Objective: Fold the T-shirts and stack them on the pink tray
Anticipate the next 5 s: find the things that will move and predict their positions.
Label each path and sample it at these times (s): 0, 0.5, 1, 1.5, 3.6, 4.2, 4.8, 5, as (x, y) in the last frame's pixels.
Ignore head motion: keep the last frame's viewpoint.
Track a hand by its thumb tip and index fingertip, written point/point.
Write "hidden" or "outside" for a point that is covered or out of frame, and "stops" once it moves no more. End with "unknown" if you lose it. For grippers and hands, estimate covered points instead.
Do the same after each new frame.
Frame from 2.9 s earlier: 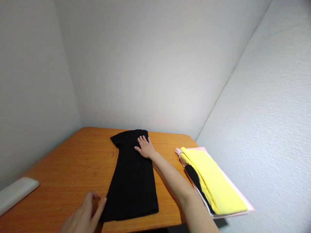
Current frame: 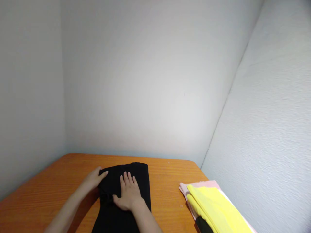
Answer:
black T-shirt: (121, 204) (124, 209) (127, 212) (126, 213) (124, 214) (129, 215) outside outside
left hand: (110, 170)/(105, 171) (124, 167)/(120, 168) (120, 203)/(130, 191) (109, 207)/(115, 200) (99, 211)/(117, 197) (124, 209)/(126, 189) stops
right hand: (112, 196)/(121, 176) (117, 208)/(120, 199) (132, 172)/(133, 166) (133, 177)/(133, 173) unknown

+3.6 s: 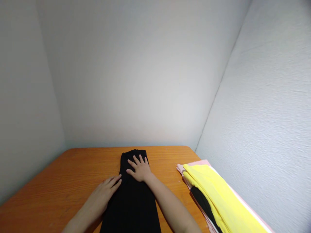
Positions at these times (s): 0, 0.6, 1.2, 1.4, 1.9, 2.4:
black T-shirt: (131, 193) (135, 193) (132, 210) (132, 215) (130, 218) outside
left hand: (109, 193)/(123, 181) (131, 188)/(130, 173) (131, 190)/(131, 175) (131, 190)/(130, 175) (130, 191)/(130, 176) (138, 208)/(139, 190)

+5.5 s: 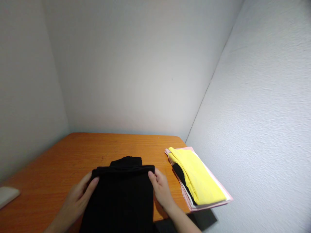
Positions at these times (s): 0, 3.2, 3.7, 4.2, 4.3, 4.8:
black T-shirt: (121, 193) (136, 178) (158, 178) (192, 179) (202, 172) (196, 174)

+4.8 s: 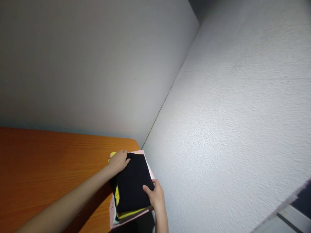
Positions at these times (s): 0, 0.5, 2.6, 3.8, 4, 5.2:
black T-shirt: (133, 181) (135, 176) outside outside hidden hidden
yellow T-shirt: (117, 195) (117, 195) hidden outside hidden hidden
white T-shirt: (150, 171) (150, 171) (14, 109) outside outside hidden
pink T-shirt: (112, 214) (112, 214) (63, 122) outside outside hidden
left hand: (129, 157)/(128, 155) (135, 169)/(133, 159) outside outside outside unknown
right hand: (147, 185)/(150, 182) (133, 181)/(142, 174) (53, 137)/(65, 135) outside outside unknown

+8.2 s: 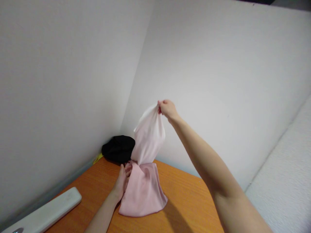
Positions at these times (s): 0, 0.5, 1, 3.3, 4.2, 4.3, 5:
white T-shirt: (149, 135) (122, 142) stops
pink T-shirt: (143, 191) (146, 199) (149, 209) outside hidden hidden outside
right hand: (157, 103)/(155, 112) (138, 155)/(141, 156) (153, 174)/(153, 180) outside unknown

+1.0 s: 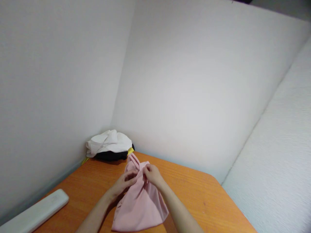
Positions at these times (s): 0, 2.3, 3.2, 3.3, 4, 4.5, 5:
pink T-shirt: (140, 201) outside outside hidden outside (176, 205) (171, 218)
left hand: (139, 180)/(140, 176) outside (121, 170)/(125, 166) (114, 148)/(119, 153) unknown
right hand: (143, 168)/(143, 174) outside outside unknown

